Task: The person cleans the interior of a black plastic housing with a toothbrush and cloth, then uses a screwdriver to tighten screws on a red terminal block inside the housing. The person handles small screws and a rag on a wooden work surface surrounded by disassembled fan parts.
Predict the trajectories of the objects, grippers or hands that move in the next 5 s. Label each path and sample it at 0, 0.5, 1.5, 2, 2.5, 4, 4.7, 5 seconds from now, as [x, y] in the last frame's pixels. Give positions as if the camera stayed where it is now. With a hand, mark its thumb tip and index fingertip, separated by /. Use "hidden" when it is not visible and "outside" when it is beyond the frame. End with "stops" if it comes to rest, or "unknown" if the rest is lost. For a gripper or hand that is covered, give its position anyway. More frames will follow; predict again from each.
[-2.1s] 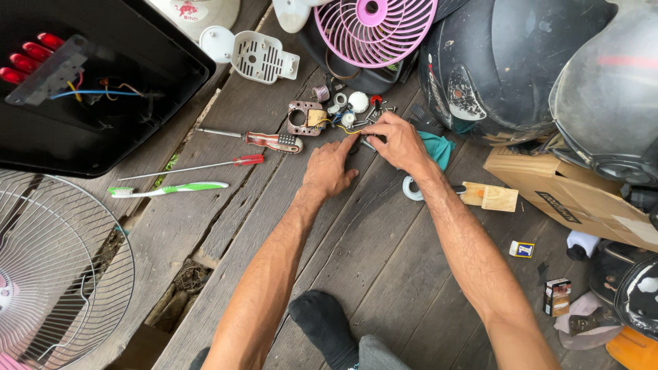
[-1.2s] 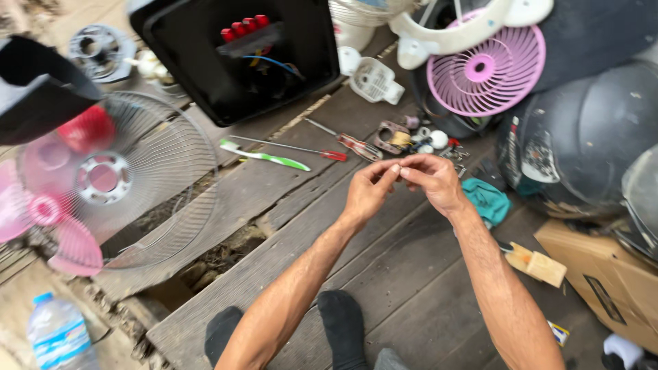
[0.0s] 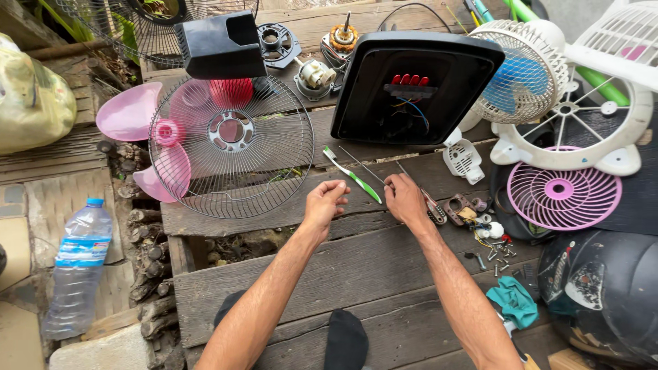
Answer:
long red-handled screwdriver: [374, 175] [384, 169] [406, 164] [405, 166] [401, 159] [402, 165] [402, 162] [401, 156]
small metal screw: hidden hidden [381, 112] [387, 117] [391, 96] hidden hidden hidden
left hand: [343, 185]/[344, 185] [352, 162]/[354, 157] [373, 111]/[382, 109] [381, 112]/[389, 112] [387, 98]/[392, 99] [387, 94]/[389, 95] [387, 96]/[390, 94] [393, 111]/[403, 116]
right hand: [387, 187]/[388, 183] [390, 192]/[388, 183] [421, 198]/[417, 175] [423, 199]/[422, 176] [409, 177]/[408, 155] [403, 167]/[406, 165] [406, 159]/[397, 162] [408, 153]/[397, 155]

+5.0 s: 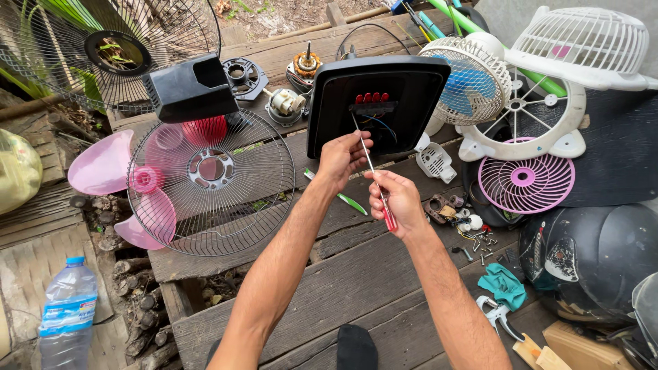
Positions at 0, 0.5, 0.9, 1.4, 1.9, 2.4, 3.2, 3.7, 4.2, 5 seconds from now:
long red-handled screwdriver: [372, 171] [369, 168] [371, 173] [370, 171] [371, 171] [371, 166] [369, 162] [367, 165] [369, 156] [368, 170]
left hand: [357, 132]/[367, 135] [364, 130]/[363, 138] [360, 132]/[369, 132] [369, 132]/[364, 138] [360, 133]/[370, 132] [365, 134]/[367, 138] [362, 133]/[365, 137] [359, 131]/[361, 135] [325, 109]/[314, 84] [313, 112]/[314, 88]
right hand: [376, 172]/[366, 175] [368, 176]/[373, 172] [373, 171]/[364, 172] [363, 173]/[374, 170] [371, 164]/[362, 170] [365, 171]/[373, 166] [367, 172]/[369, 150] [366, 164]/[363, 154] [371, 174]/[369, 148] [367, 164]/[362, 148]

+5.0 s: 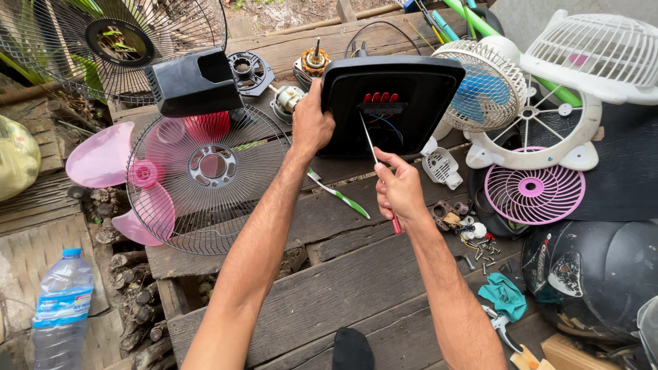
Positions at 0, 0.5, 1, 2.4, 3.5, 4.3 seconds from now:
long red-handled screwdriver: [379, 173] [370, 186] [357, 189] stops
teal cloth rag: [504, 295] [504, 295] [504, 295] [541, 332] [648, 293] outside
left hand: [324, 109]/[326, 85] [324, 140]/[307, 111] [316, 197]/[311, 180] [441, 271]/[447, 259] [547, 259]/[574, 244] [609, 180]/[634, 163]
right hand: [377, 165]/[372, 149] [373, 192]/[373, 194] [361, 194]/[361, 191] [496, 288]/[510, 285] [571, 255]/[567, 247] outside

